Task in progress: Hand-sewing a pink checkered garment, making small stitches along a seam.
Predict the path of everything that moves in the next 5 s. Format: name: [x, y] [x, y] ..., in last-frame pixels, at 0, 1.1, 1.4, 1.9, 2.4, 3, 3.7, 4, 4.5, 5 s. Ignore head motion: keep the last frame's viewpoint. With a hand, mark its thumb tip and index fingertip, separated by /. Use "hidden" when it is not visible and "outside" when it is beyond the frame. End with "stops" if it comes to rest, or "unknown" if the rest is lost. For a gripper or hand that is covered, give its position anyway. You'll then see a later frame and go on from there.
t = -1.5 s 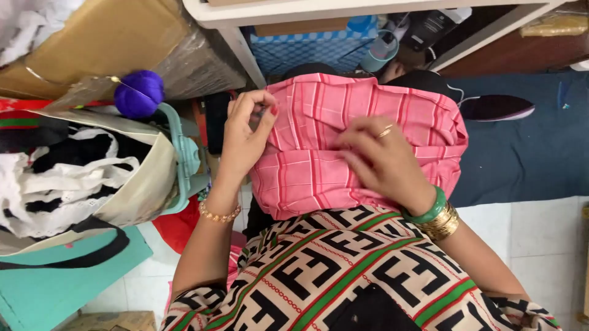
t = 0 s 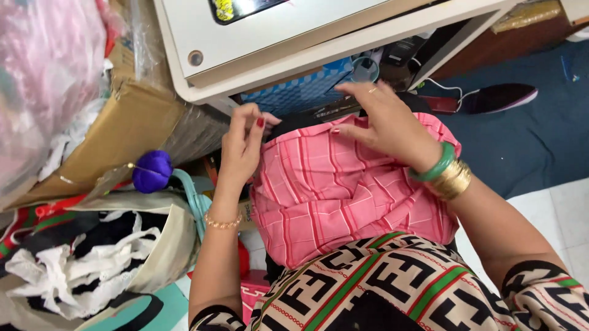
left hand: [260, 120]/[260, 117] [285, 204]/[282, 202] [286, 197]/[285, 195] [265, 169]/[266, 162] [288, 159]/[289, 149] [286, 154]/[289, 150] [284, 148]/[287, 144] [284, 145]/[283, 145] [270, 151]/[283, 152] [266, 163]/[262, 160]
right hand: [337, 128]/[335, 88] [321, 252]/[305, 229] [319, 251]/[303, 229] [337, 147]/[327, 143] [312, 145]/[309, 144] [311, 143]/[308, 142] [311, 137]/[308, 133] [310, 135]/[311, 136] [310, 140]/[312, 140] [308, 143]/[310, 130]

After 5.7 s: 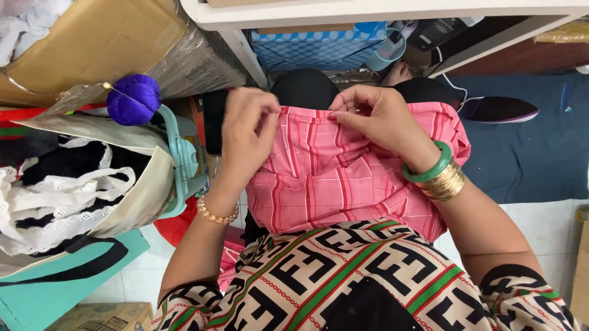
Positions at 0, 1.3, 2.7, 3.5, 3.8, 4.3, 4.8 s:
pink checkered garment: [352, 169] [352, 166] [349, 160] [355, 161] [353, 161] [357, 160] [363, 161]
left hand: [276, 110]/[280, 109] [301, 125]/[300, 105] [282, 138]/[284, 129] [279, 147]/[283, 140] [284, 148]/[284, 148] [274, 137]/[273, 137] [297, 138]/[304, 137]
right hand: [331, 119]/[330, 111] [343, 113]/[335, 106] [342, 108]/[335, 102] [341, 105]/[336, 103] [334, 104]/[331, 103] [334, 102]/[333, 102] [340, 105]/[335, 103]

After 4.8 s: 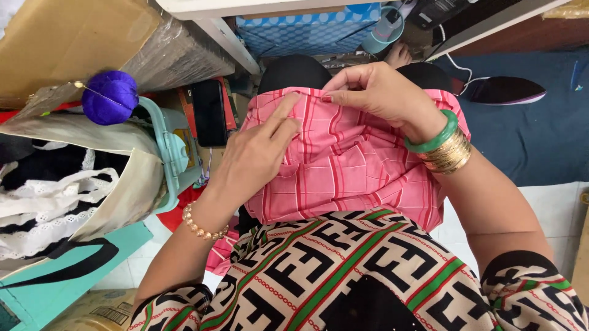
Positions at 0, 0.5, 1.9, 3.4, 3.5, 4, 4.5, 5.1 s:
pink checkered garment: [350, 156] [347, 155] [341, 156] [342, 146] stops
left hand: [280, 133]/[287, 133] [286, 131]/[291, 130] [278, 104]/[283, 98] [277, 105]/[271, 118] [278, 105]/[272, 117] [283, 107]/[271, 115] [282, 103]/[270, 119] [288, 111]/[280, 123]
right hand: [325, 98]/[320, 95] [319, 103]/[318, 93] [320, 97]/[324, 89] [332, 90]/[334, 82] [333, 90]/[335, 81] [337, 90]/[342, 85] [332, 93]/[337, 91] [331, 90]/[335, 91]

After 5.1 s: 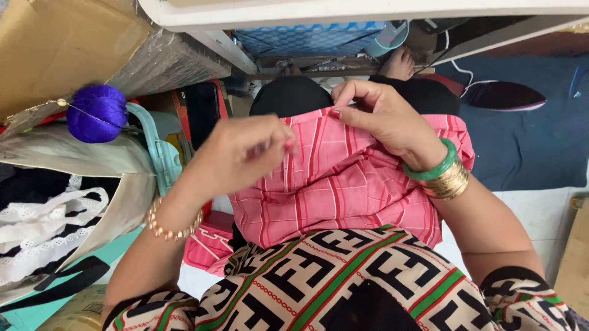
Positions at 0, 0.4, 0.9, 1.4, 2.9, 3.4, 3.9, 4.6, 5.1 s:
left hand: [289, 145]/[280, 156] [294, 176]/[284, 179] [286, 169]/[281, 169] [271, 181]/[262, 194] [288, 113]/[289, 110] [291, 114]/[286, 112] [293, 113]/[289, 110] [287, 108]/[287, 104] [284, 106]/[286, 105]
right hand: [333, 113]/[337, 113] [331, 131]/[335, 128] [323, 126]/[328, 122] [322, 118]/[309, 125] [317, 109]/[308, 106] [317, 106]/[311, 103] [319, 108]/[312, 104] [323, 107]/[311, 100] [320, 104]/[315, 102]

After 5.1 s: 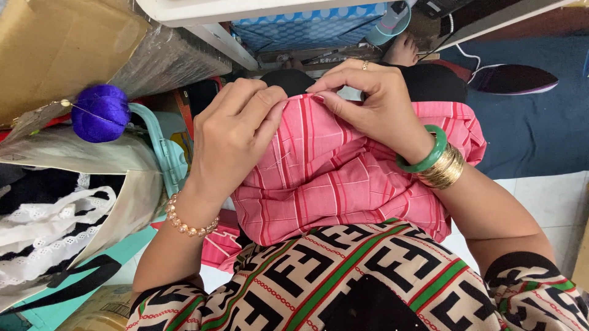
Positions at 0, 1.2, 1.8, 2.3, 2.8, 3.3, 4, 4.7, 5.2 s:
pink checkered garment: [350, 167] [349, 170] [343, 170] [330, 175] [335, 166] [338, 166] [335, 165] [335, 163] [328, 165]
thin sewing needle: [281, 158] [281, 158] [281, 158] [281, 158] [281, 158] [286, 149] hidden hidden [280, 89]
left hand: [280, 96]/[281, 95] [265, 99]/[276, 99] [269, 114]/[273, 110] [244, 126]/[250, 118] [274, 173]/[254, 148] [272, 157]/[262, 156] [285, 155]/[279, 157] [279, 151]/[266, 164] [261, 103]/[275, 115]
right hand: [317, 93]/[312, 91] [320, 96]/[317, 101] [308, 103]/[313, 101] [313, 115]/[322, 115] [312, 98]/[306, 93] [313, 99]/[308, 96] [313, 97]/[308, 93] [318, 98]/[297, 100] [314, 101]/[289, 97]

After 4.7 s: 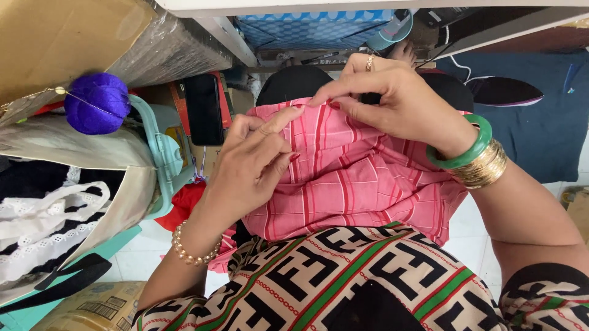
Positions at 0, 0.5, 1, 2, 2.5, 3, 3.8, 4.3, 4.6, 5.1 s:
thin sewing needle: hidden [291, 88] [297, 95] [307, 109] hidden hidden hidden hidden hidden hidden
left hand: [290, 152]/[277, 165] [275, 102]/[289, 115] [270, 115]/[261, 123] [291, 118]/[278, 125] [278, 126]/[263, 130] [290, 124]/[279, 132] [278, 112]/[266, 122] [286, 133]/[283, 134] [275, 131]/[274, 132] [268, 127]/[267, 130]
right hand: [334, 100]/[313, 101] [330, 103]/[305, 98] [333, 96]/[312, 86] [338, 109]/[316, 109] [342, 110]/[325, 106] [335, 110]/[319, 107] [326, 99]/[323, 98] [314, 97]/[323, 93] [320, 89]/[321, 95] [320, 103]/[317, 102]

